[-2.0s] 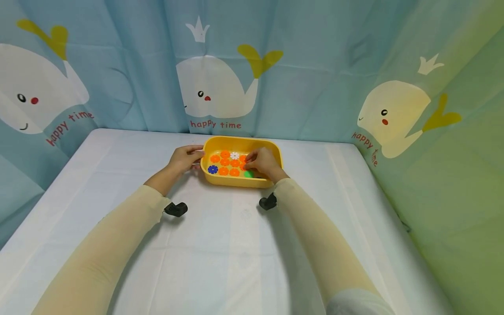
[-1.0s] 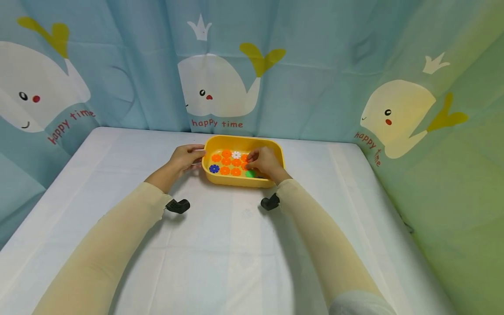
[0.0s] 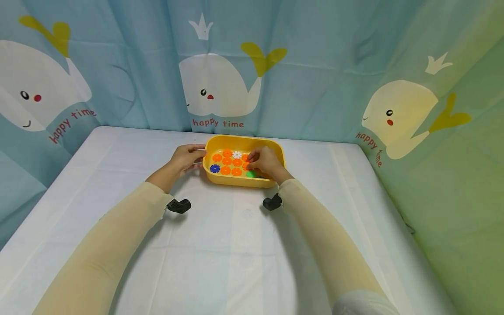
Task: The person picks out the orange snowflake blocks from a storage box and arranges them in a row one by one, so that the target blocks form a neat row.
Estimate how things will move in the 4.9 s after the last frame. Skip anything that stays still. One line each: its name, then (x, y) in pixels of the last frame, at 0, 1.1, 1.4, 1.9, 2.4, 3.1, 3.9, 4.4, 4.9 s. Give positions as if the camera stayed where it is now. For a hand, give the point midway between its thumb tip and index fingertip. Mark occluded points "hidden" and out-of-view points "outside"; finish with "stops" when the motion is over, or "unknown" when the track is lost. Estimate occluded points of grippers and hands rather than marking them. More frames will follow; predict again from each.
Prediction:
orange snowflake block: (247, 166) (247, 166) (247, 167) (251, 165) (256, 162) (265, 157) (276, 150) (283, 149) (292, 151)
right hand: (257, 164) (257, 164) (257, 165) (261, 163) (267, 161) (275, 154) (287, 146) (294, 145) (303, 148)

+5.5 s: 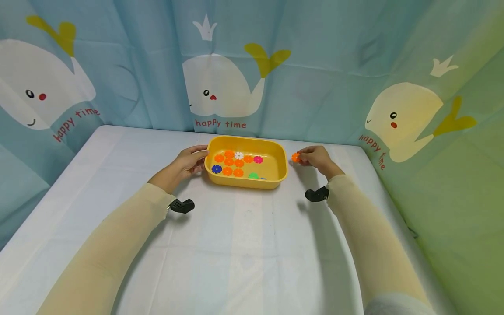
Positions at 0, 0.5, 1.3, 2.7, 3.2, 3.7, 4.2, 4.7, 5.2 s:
right hand: (308, 155) (308, 160) (308, 160) (285, 143) (268, 149) (261, 154) (259, 155) stops

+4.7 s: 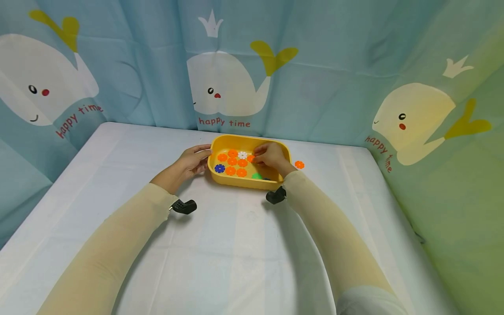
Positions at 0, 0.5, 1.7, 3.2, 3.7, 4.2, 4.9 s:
orange snowflake block: (251, 158) (251, 159) (252, 158) (258, 160) (260, 159) (263, 162) (272, 161)
right hand: (263, 156) (262, 157) (261, 158) (269, 157) (271, 157) (275, 159) (283, 158)

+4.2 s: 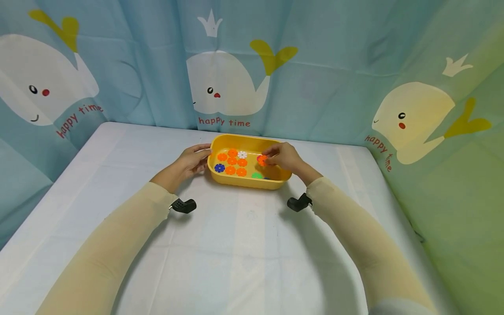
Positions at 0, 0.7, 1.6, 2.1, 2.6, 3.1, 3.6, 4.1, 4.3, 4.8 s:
orange snowflake block: (263, 161) (272, 160) (286, 156) (294, 155) (298, 157) (305, 159) (309, 162) stops
right hand: (275, 158) (283, 157) (296, 153) (303, 152) (309, 153) (317, 157) (320, 160) stops

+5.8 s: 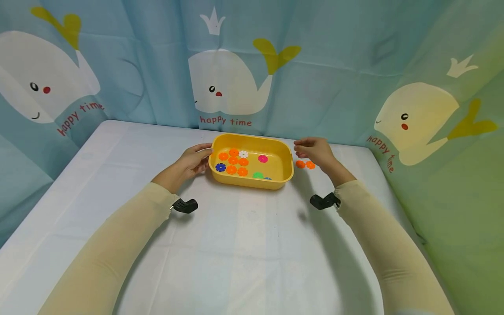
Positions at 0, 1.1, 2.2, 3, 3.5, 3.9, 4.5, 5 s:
right hand: (304, 146) (254, 161) (252, 167) stops

